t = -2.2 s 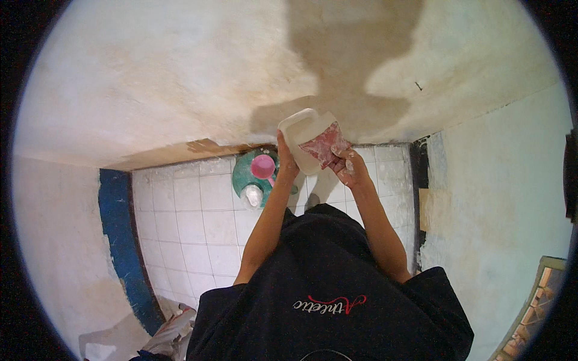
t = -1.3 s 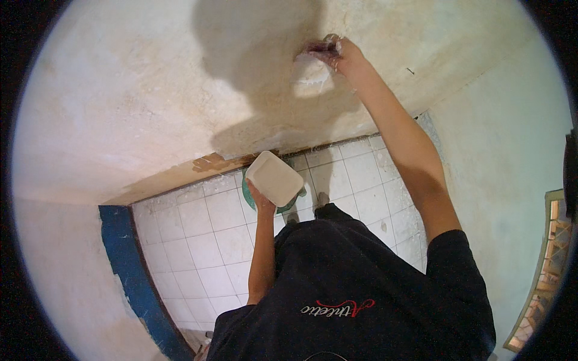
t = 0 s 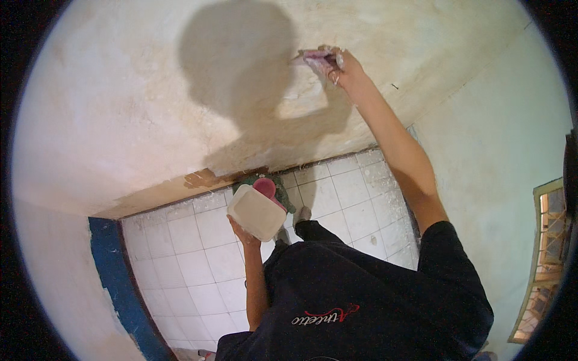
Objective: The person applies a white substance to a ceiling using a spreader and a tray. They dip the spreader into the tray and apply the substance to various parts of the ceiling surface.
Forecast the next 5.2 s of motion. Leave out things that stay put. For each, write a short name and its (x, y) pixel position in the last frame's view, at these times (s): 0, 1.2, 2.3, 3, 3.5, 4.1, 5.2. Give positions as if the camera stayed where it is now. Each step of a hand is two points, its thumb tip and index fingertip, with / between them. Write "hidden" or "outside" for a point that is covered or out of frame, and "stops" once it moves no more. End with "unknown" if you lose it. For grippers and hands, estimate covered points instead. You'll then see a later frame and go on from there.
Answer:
white plastic tray: (256, 213) (245, 227) (247, 223) (244, 225) (245, 224) (252, 219) (270, 192)
red plastic putty spreader: (313, 58) (310, 104) (307, 111) (323, 27) (362, 75) (368, 229) (346, 121)
left hand: (228, 216)/(239, 202) (218, 234)/(226, 219) (219, 227)/(227, 212) (217, 230)/(225, 215) (220, 229)/(228, 213) (223, 214)/(237, 202) (235, 194)/(249, 181)
right hand: (324, 52)/(315, 58) (321, 98)/(318, 97) (316, 104)/(308, 104) (338, 23)/(323, 21) (383, 79)/(371, 77) (369, 233)/(367, 228) (338, 124)/(335, 126)

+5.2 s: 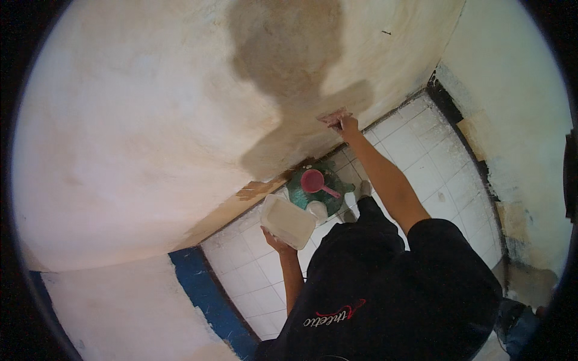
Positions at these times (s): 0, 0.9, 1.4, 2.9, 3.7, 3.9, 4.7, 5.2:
white plastic tray: (288, 221) (281, 246) (281, 248) (281, 249) (280, 247) (281, 249) (285, 244) (280, 226)
red plastic putty spreader: (335, 118) (290, 106) (296, 136) (276, 81) (312, 97) (301, 67) (344, 111) (271, 197)
left hand: (260, 236)/(268, 219) (260, 255)/(266, 240) (260, 259)/(264, 244) (261, 258)/(266, 243) (259, 257)/(264, 242) (261, 260)/(265, 244) (262, 251)/(269, 237) (251, 231)/(263, 215)
right hand: (330, 125)/(328, 128) (294, 93)/(287, 96) (298, 128)/(295, 129) (282, 65)/(277, 70) (316, 86)/(311, 90) (308, 50)/(301, 58) (353, 112)/(350, 110) (300, 196)/(284, 193)

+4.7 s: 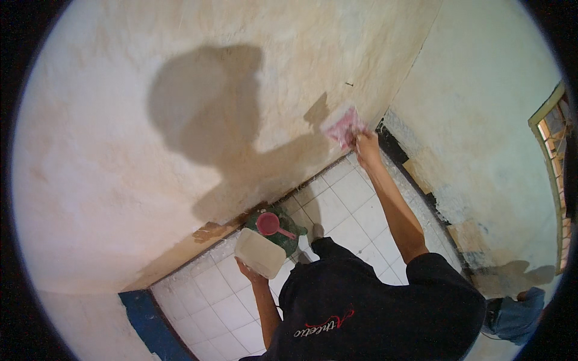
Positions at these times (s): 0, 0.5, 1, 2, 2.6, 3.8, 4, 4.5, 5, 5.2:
white plastic tray: (260, 253) (263, 232) (258, 222) (278, 221) (274, 223) (287, 225) stops
red plastic putty spreader: (344, 127) (268, 197) (283, 207) (292, 206) (315, 208) (295, 182) stops
left hand: (236, 257)/(244, 243) (232, 234)/(245, 218) (224, 227)/(241, 211) (241, 217)/(260, 206) (238, 217)/(257, 207) (249, 215)/(268, 208) (253, 213)/(267, 206) stops
right hand: (353, 129)/(350, 127) (299, 200)/(286, 194) (307, 214)/(292, 205) (287, 175)/(291, 175) (306, 184)/(308, 184) (273, 170)/(272, 163) (275, 173)/(271, 167) (275, 176)/(274, 168) (279, 173)/(278, 166) (272, 171)/(273, 162)

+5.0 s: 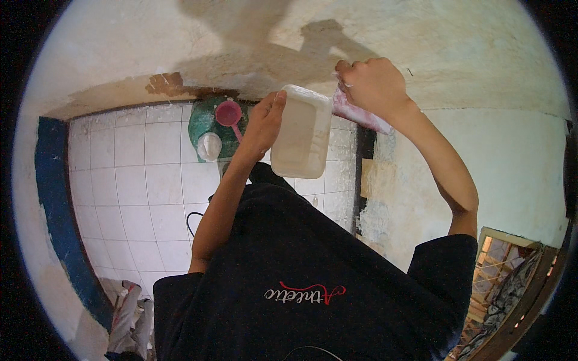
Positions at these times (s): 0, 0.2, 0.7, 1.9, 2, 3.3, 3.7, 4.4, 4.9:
red plastic putty spreader: (355, 107) (354, 104) (349, 115) (340, 126) (338, 121) (334, 117) (340, 131) (336, 145) (344, 117)
left hand: (283, 93)/(291, 101) (281, 94)/(289, 101) (279, 93)/(289, 100) (278, 92)/(287, 97) (281, 92)/(287, 99) (285, 102)/(289, 105) (287, 102)/(293, 107) (281, 103)/(284, 104) (259, 107)/(280, 98)
right hand: (346, 80)/(348, 74) (343, 72)/(348, 66) (336, 87)/(344, 83) (333, 101)/(341, 94) (332, 99)/(339, 90) (333, 103)/(325, 87) (340, 113)/(333, 101) (338, 129)/(334, 113) (357, 112)/(353, 88)

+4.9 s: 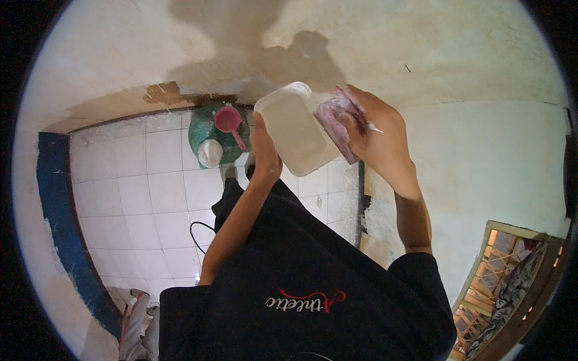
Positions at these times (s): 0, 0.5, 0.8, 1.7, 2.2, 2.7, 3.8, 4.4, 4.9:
white plastic tray: (297, 128) (277, 125) (277, 127) (280, 128) (288, 133) (316, 142) (384, 169) (380, 170) (379, 173)
red plastic putty spreader: (340, 121) (304, 115) (298, 123) (290, 132) (304, 134) (318, 143) (407, 159) (402, 167) (398, 169)
left hand: (255, 114)/(276, 103) (238, 132)/(256, 111) (236, 133)/(254, 114) (243, 128)/(256, 113) (256, 137)/(262, 115) (287, 143)/(291, 124) (368, 165)/(372, 153) (363, 167)/(367, 155) unknown
right hand: (352, 114)/(346, 90) (296, 140)/(300, 120) (287, 152)/(289, 128) (279, 158)/(281, 135) (296, 157)/(305, 140) (306, 157)/(309, 139) (410, 164)/(409, 159) (402, 172)/(401, 164) (400, 171)/(399, 164)

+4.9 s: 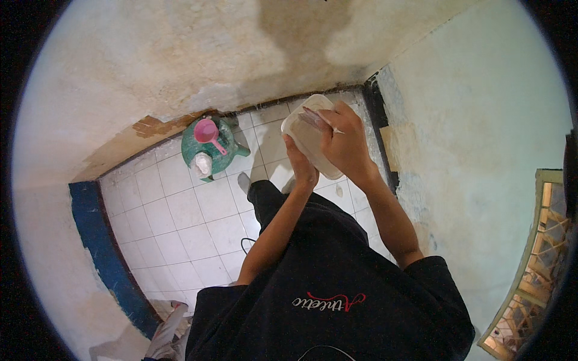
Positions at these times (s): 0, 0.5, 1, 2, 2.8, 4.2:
white plastic tray: (326, 137) (324, 142) (324, 141) (319, 142) (315, 144) (295, 141)
red plastic putty spreader: (316, 119) (312, 126) (308, 112) (320, 114) (310, 119) (307, 133)
right hand: (324, 122)/(314, 111) (317, 127)/(310, 118) (313, 111)/(306, 106) (336, 109)/(329, 99) (329, 112)/(315, 99) (326, 131)/(322, 123)

